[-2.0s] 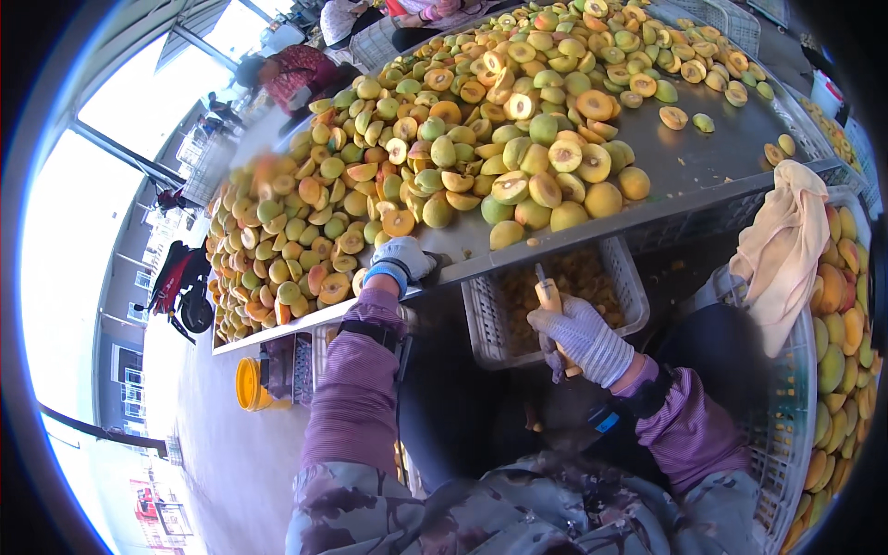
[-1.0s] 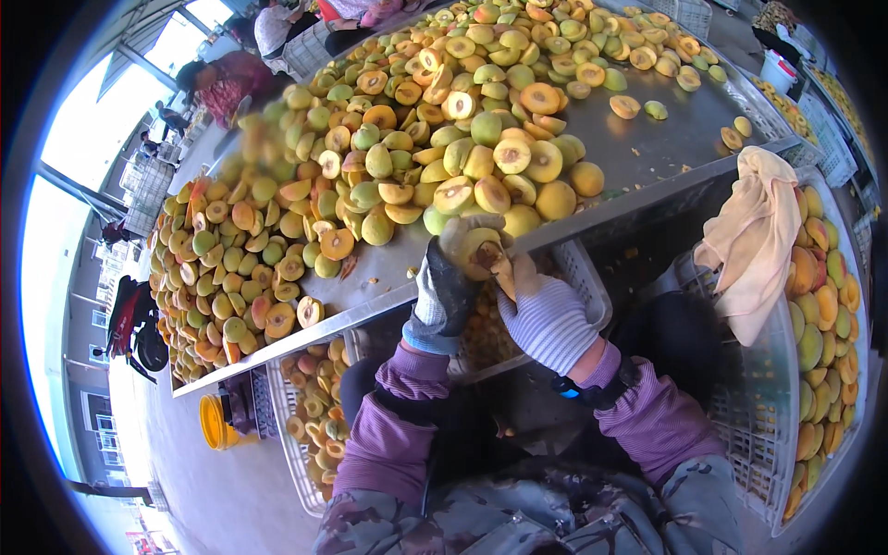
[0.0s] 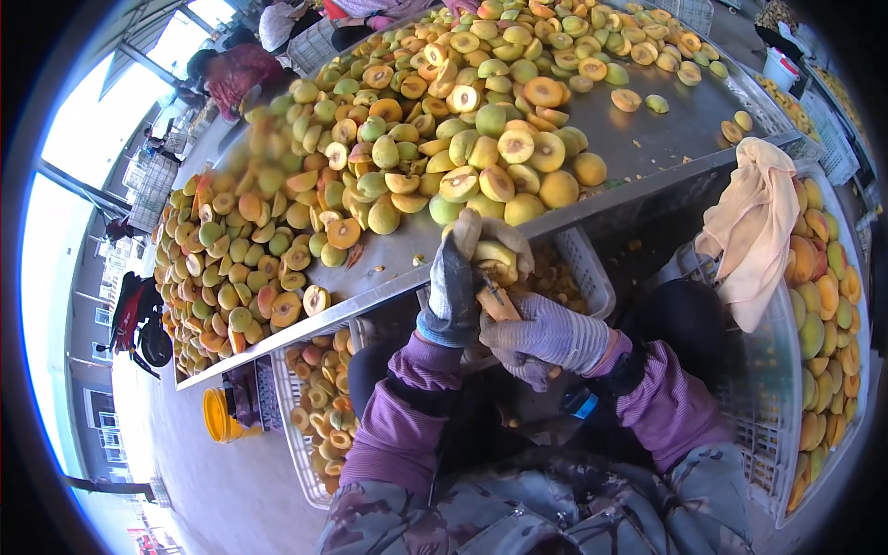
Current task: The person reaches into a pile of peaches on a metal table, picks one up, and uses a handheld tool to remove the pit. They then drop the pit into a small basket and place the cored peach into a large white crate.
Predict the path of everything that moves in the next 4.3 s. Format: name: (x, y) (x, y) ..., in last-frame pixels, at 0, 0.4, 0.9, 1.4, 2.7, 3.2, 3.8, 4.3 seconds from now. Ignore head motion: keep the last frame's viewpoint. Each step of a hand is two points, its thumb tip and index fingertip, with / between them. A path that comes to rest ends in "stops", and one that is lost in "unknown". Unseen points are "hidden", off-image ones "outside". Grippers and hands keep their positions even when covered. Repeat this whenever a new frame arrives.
wooden-handled pitting tool: (497, 302) (527, 280) (517, 288) (504, 286) (490, 282) (490, 300) (524, 291) (512, 311)
yellow-green peach half: (494, 259) (376, 285) hidden hidden hidden hidden hidden hidden
yellow-orange peach half: (386, 215) (386, 215) (386, 215) hidden (479, 252) (483, 264) (427, 242) hidden
left hand: (466, 211)/(514, 244) (346, 271)/(370, 253) (305, 296)/(303, 280) (375, 216)/(370, 195) (452, 223)/(482, 227) (460, 242)/(492, 251) (384, 219)/(427, 209) (285, 375)/(284, 367)
right hand: (485, 333)/(496, 345) (510, 289)/(516, 298) (500, 305)/(511, 316) (489, 305)/(494, 300) (480, 293)/(485, 274) (466, 320)/(476, 331) (502, 304)/(511, 321) (497, 334)/(502, 331)

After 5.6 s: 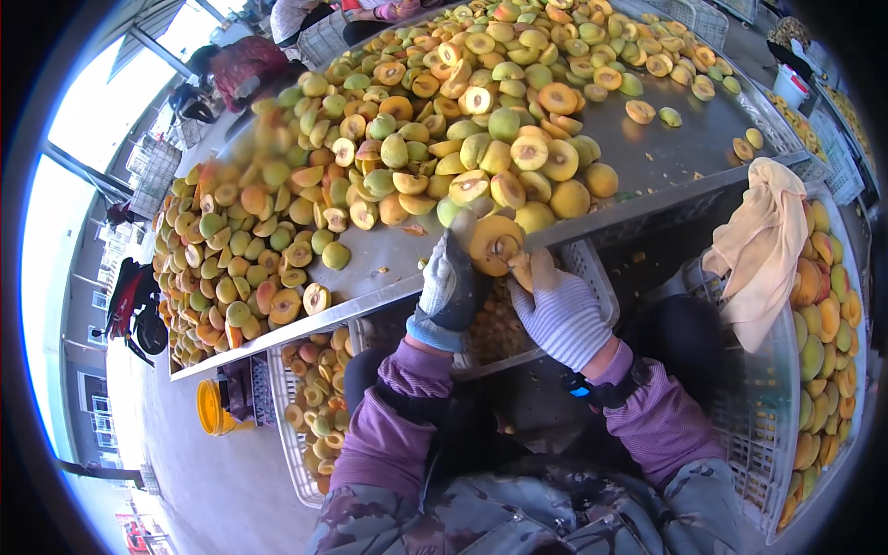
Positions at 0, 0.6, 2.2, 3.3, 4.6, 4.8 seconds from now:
wooden-handled pitting tool: (522, 272) (503, 293) (525, 303) (561, 208) (521, 238) (510, 246)
orange peach half: (495, 246) (493, 261) (390, 322) hidden hidden hidden
left hand: (495, 237)/(480, 205) (461, 240)/(490, 227) (318, 298)/(367, 271) (326, 255)/(328, 246) (474, 203)/(487, 177) (458, 197)/(486, 188)
right hand: (514, 281)/(531, 258) (494, 309)/(500, 292) (521, 329)/(525, 320) (550, 218)/(567, 198) (516, 247)/(534, 227) (508, 257)/(523, 235)

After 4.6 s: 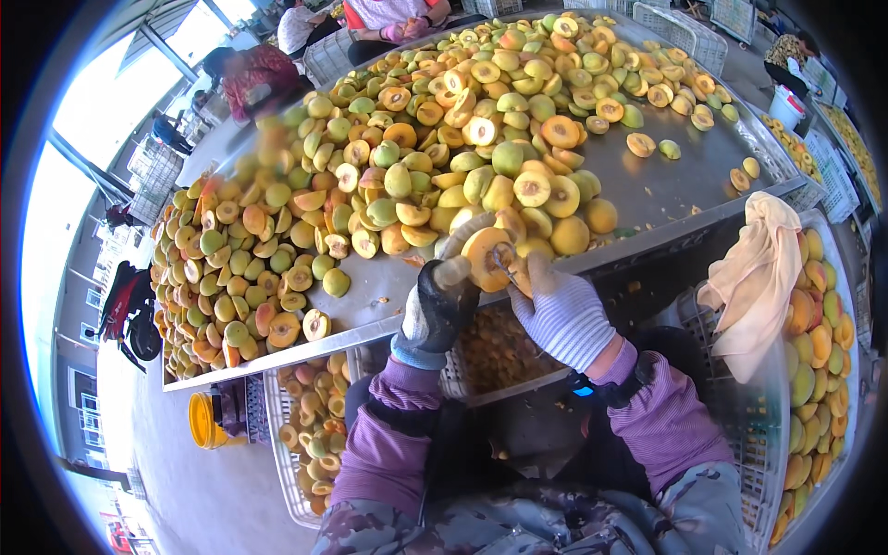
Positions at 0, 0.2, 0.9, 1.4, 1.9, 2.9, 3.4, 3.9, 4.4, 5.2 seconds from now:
wooden-handled pitting tool: (520, 276) (509, 284) (491, 309) (502, 317) (493, 325) (522, 325) (523, 345) (532, 327) (518, 290) (504, 300)
orange peach half: (488, 259) (481, 266) (477, 279) (495, 284) (489, 292) (411, 265) hidden hidden hidden hidden
pale yellow peach half: (465, 228) (465, 228) (465, 228) (465, 228) (465, 228) (465, 228) (465, 228) (470, 243) (475, 258) (482, 277)
left hand: (476, 245)/(488, 216) (461, 238)/(487, 227) (438, 242)/(487, 250) (480, 245)/(497, 257) (453, 259)/(495, 275) (431, 264)/(401, 232) (274, 359)/(268, 341) (447, 238)/(452, 213) (486, 271)/(444, 232) (484, 261)/(481, 246)
right hand: (515, 285)/(533, 265) (507, 295)/(523, 274) (482, 331)/(485, 307) (483, 331)/(479, 313) (483, 347)/(483, 351) (511, 337)/(522, 348) (514, 369)/(516, 356) (522, 349)/(527, 330) (517, 303)/(533, 281) (505, 311)/(514, 298)

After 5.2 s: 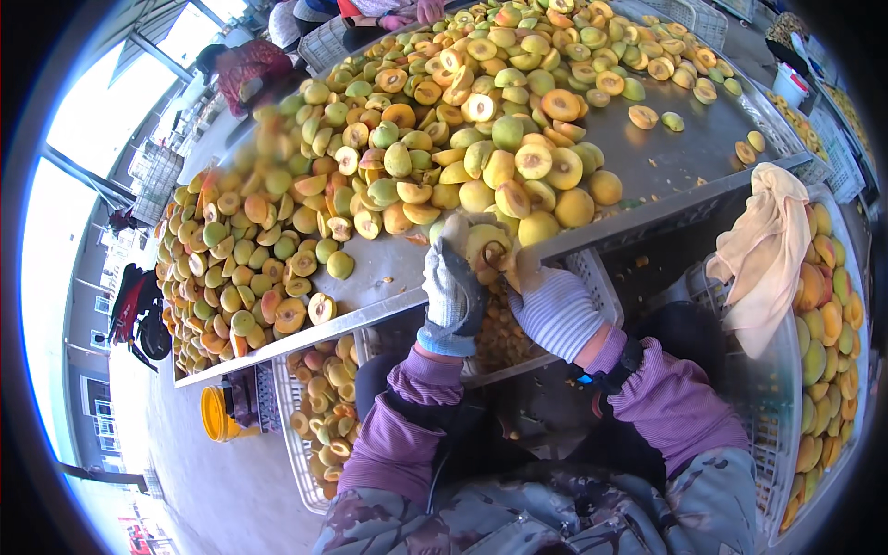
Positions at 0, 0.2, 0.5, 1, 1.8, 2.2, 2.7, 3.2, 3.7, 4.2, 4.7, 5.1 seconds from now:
wooden-handled pitting tool: (511, 275) (505, 286) (509, 292) (506, 306) (549, 318) (560, 320) (556, 325) (571, 328) (576, 331) (578, 333) (570, 331) (566, 333)
pale yellow peach half: (487, 251) (487, 254) (499, 260) (506, 269) (392, 283) (216, 448) (281, 437) hidden hidden hidden hidden hidden
left hand: (488, 235)/(484, 220) (465, 229)/(487, 220) (458, 218)/(500, 225) (488, 239)/(523, 250) (348, 272)/(374, 243) (191, 454)/(198, 427) (256, 446)/(267, 418) (286, 371)/(284, 364) (332, 383)/(318, 370) (304, 364)/(283, 358) (356, 344)/(344, 329) (353, 367)/(341, 352)
right hand: (512, 286)/(520, 273) (495, 298)/(499, 279) (501, 309)/(501, 290) (497, 335)/(496, 343) (557, 317)/(564, 305) (564, 330)/(567, 312) (554, 337)/(556, 318) (569, 339)/(567, 320) (571, 344)/(570, 323) (574, 345)/(568, 325) (567, 344)/(565, 327) (558, 345)/(557, 328)

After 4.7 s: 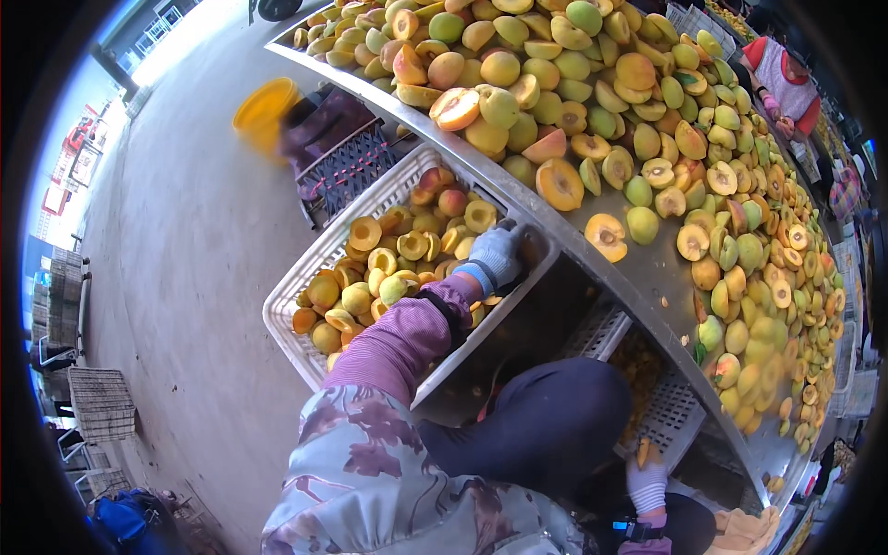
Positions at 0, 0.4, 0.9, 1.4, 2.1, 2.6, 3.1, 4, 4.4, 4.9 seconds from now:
wooden-handled pitting tool: (644, 451) (644, 450) (640, 446) (646, 456) (775, 467) (757, 445) (756, 440) stops
left hand: (518, 252)/(523, 226) (493, 266)/(494, 237) (370, 369)/(384, 349) (330, 331)/(325, 305) (713, 262)/(746, 244) (756, 393)/(766, 376) (734, 357)/(746, 344) (694, 318)/(724, 316) (699, 281)/(723, 260) (681, 284)/(697, 271)
right hand: (633, 454)/(644, 444) (632, 451)/(642, 440) (631, 446)/(641, 430) (634, 456)/(647, 441) (770, 455)/(763, 457) (758, 442)/(757, 438) (756, 440)/(750, 434) (748, 436)/(743, 435) (757, 439)/(752, 430) (752, 442)/(753, 431)

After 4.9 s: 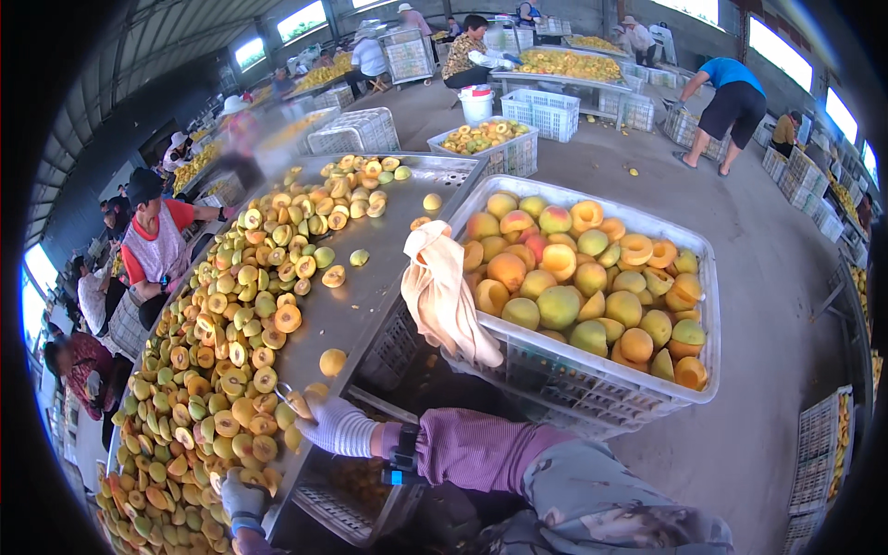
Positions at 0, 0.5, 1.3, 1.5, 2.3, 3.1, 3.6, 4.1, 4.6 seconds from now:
wooden-handled pitting tool: (298, 404) (287, 438) (287, 452) (293, 462) (285, 442) (287, 460) (297, 464) (293, 473) (302, 466)
large yellow peach half: hidden (248, 453) (261, 454) (261, 462) (259, 456) (253, 461) (261, 460) (264, 464) (274, 458)
left hand: (252, 483)/(241, 469) (265, 451)/(237, 436) (226, 456)/(248, 433) (228, 462)/(251, 442) (257, 454)/(241, 446) (221, 467)/(241, 435) (246, 449)/(257, 435) (227, 452)/(257, 442) (242, 445)/(257, 439)
right hand: (299, 417)/(300, 406) (285, 452)/(286, 435) (294, 459)/(286, 442) (298, 470)/(291, 451) (289, 454)/(285, 436) (288, 474)/(290, 460) (300, 475)/(295, 460) (298, 488)/(296, 477) (306, 483)/(300, 471)

